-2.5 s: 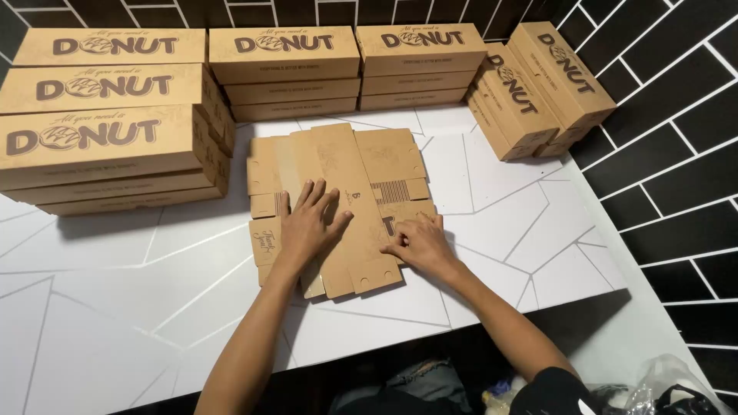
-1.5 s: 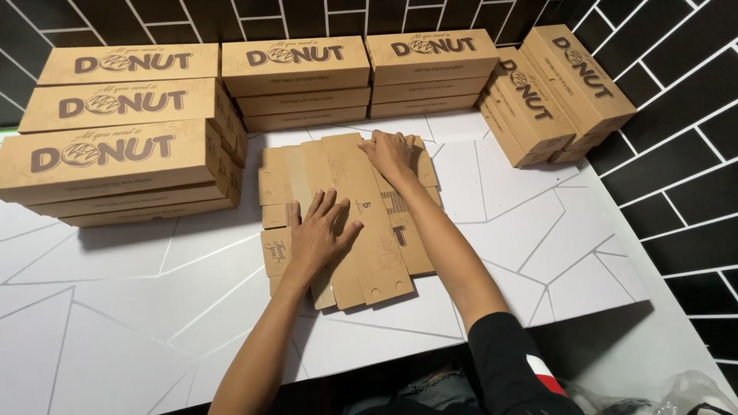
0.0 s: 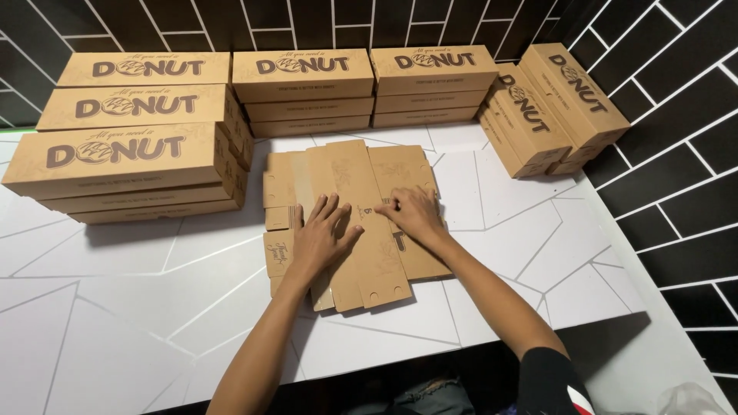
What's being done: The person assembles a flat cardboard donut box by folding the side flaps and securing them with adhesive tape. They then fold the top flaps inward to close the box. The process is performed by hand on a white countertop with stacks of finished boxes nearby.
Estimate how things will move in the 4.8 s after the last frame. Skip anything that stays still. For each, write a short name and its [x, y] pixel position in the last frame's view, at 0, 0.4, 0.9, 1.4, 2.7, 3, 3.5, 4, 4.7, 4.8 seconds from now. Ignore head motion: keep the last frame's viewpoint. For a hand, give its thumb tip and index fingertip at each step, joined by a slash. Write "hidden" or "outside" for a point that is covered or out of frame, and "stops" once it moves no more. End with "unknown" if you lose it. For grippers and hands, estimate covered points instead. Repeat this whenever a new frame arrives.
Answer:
right hand: [373, 208]/[395, 211] [364, 157]/[377, 162] [374, 195]/[392, 198] [394, 250]/[415, 253] [366, 157]/[382, 164] [370, 175]/[387, 180] [379, 208]/[398, 212] [387, 245]/[409, 249] [382, 223]/[405, 226] [378, 209]/[400, 212]

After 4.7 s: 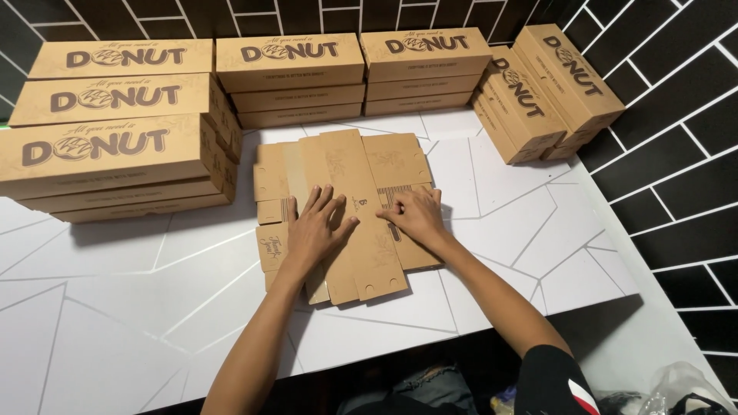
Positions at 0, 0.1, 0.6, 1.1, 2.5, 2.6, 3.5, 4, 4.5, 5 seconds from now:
left hand: [356, 219]/[344, 198] [355, 219]/[344, 198] [355, 219]/[344, 198] [356, 218]/[345, 199] [357, 219]/[344, 199] [357, 218]/[344, 198] [354, 220]/[341, 199] [354, 218]/[329, 199] [330, 202]/[306, 209] [313, 203]/[308, 210]
right hand: [375, 214]/[399, 216] [371, 199]/[393, 201] [357, 141]/[371, 147] [358, 146]/[373, 154] [385, 258]/[412, 259] [386, 267]/[413, 267] [358, 147]/[374, 154] [369, 214]/[391, 218] [384, 235]/[398, 235] [380, 235]/[384, 232]

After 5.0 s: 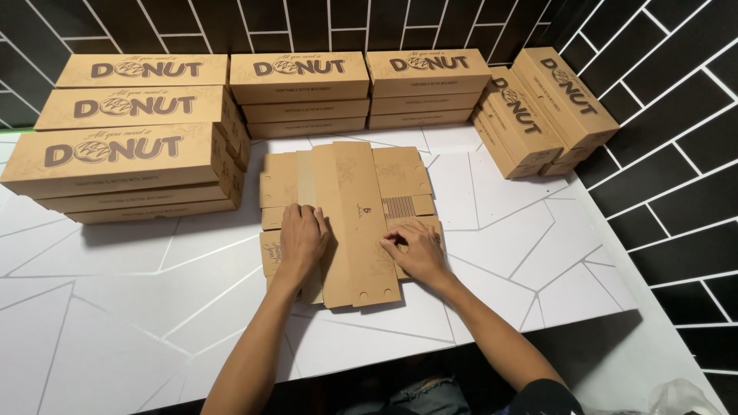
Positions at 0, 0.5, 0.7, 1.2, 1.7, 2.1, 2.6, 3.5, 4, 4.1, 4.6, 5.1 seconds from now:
brown cardboard donut box blank: [347, 224] [345, 223] [345, 220] [342, 207] [342, 206] [354, 212] [361, 197] [345, 195] stops
left hand: [317, 210]/[312, 217] [322, 214]/[322, 215] [339, 221]/[341, 215] [351, 231]/[348, 206] [337, 224]/[331, 206] [373, 276]/[387, 226] [316, 269]/[339, 257] [291, 229]/[259, 207] [290, 233]/[255, 200] [291, 233]/[257, 204] [290, 233]/[264, 193] [278, 231]/[266, 196]
right hand: [381, 242]/[386, 240] [384, 240]/[384, 238] [382, 242]/[383, 239] [370, 269]/[367, 255] [364, 271]/[364, 257] [413, 243]/[412, 240] [475, 189]/[452, 196] [413, 207]/[435, 190] [416, 211]/[437, 191] [417, 212]/[437, 191] [420, 212]/[428, 178] [423, 209]/[432, 182]

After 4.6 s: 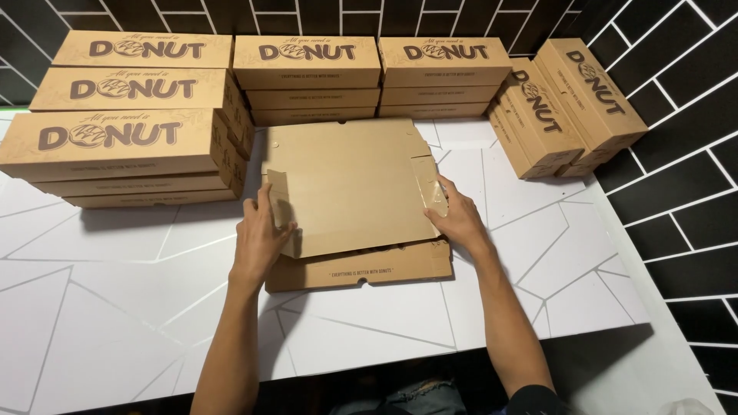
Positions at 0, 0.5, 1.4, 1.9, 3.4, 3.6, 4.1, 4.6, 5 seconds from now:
brown cardboard donut box blank: [351, 189] [352, 187] [352, 175] [352, 177] [359, 171] stops
left hand: [293, 228]/[267, 184] [280, 225]/[269, 188] [289, 221]/[279, 205] [292, 220]/[276, 218] [285, 214]/[276, 198] [285, 214]/[274, 200] [296, 214]/[292, 204] stops
right hand: [429, 211]/[439, 176] [432, 208]/[443, 180] [435, 196]/[437, 202] [432, 197]/[434, 205] [298, 232]/[294, 205] [297, 231]/[295, 205] [295, 230]/[298, 212] [344, 204]/[344, 181] [454, 211]/[450, 191]

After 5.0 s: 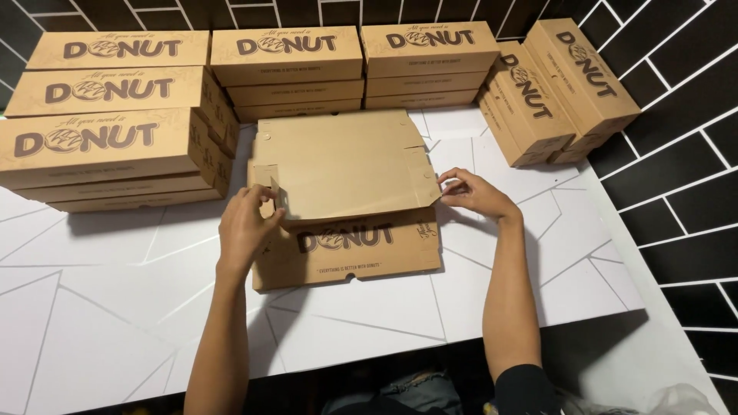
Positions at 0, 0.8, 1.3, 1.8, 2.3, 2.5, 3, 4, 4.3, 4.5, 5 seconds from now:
left hand: [280, 214]/[273, 197] [423, 205]/[416, 180] [423, 201]/[407, 175] [423, 202]/[410, 180] [419, 203]/[410, 183] [421, 204]/[412, 184] [420, 197]/[413, 183] [425, 198]/[419, 184] [430, 203]/[420, 182] [426, 200]/[411, 178] [280, 190]/[234, 174]
right hand: [443, 202]/[439, 182] [420, 188]/[429, 170] [418, 184]/[424, 174] [421, 182]/[426, 174] [421, 186]/[431, 177] [419, 183]/[430, 177] [418, 181]/[428, 175] [416, 183]/[417, 183] [416, 183]/[422, 186] [417, 185]/[422, 185] [409, 169]/[430, 164]

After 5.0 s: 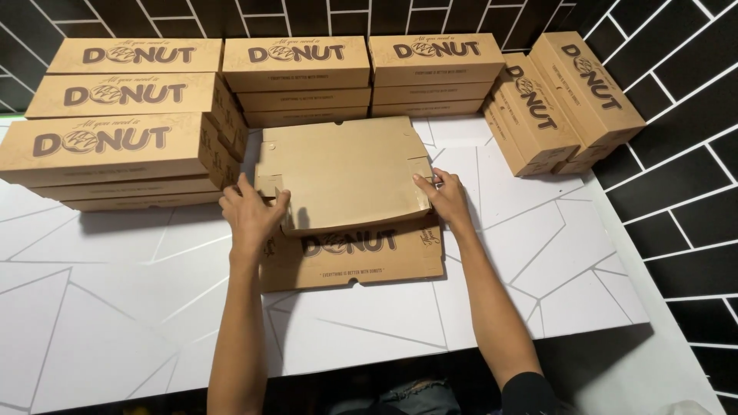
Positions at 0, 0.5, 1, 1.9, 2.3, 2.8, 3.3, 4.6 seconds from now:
left hand: [286, 195]/[241, 178] [284, 209]/[256, 181] [284, 208]/[267, 171] [284, 199]/[270, 167] [287, 203]/[273, 168] [289, 207]/[287, 173] [290, 186]/[287, 177] [280, 181]/[284, 181]
right hand: [413, 177]/[434, 173] [417, 187]/[434, 170] [415, 187]/[425, 161] [420, 181]/[415, 167] [422, 178]/[419, 163] [416, 179]/[418, 167] [425, 165]/[421, 171] [429, 170]/[431, 169]

